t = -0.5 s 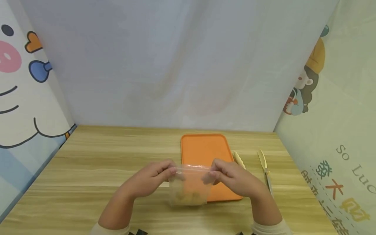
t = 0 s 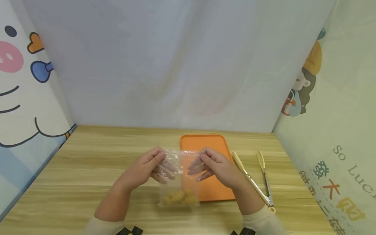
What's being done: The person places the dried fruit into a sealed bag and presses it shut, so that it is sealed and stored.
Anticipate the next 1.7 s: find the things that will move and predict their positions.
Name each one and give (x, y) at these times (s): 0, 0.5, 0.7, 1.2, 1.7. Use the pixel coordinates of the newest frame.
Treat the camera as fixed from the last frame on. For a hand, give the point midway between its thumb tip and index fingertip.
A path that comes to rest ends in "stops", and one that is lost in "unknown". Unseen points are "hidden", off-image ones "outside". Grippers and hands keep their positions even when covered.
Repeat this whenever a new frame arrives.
clear zip bag of dried fruit: (179, 180) (162, 175) stops
left hand: (165, 156) (151, 152) (151, 153) (153, 154) (152, 150)
right hand: (196, 157) (176, 153) (176, 153) (179, 151) (179, 150)

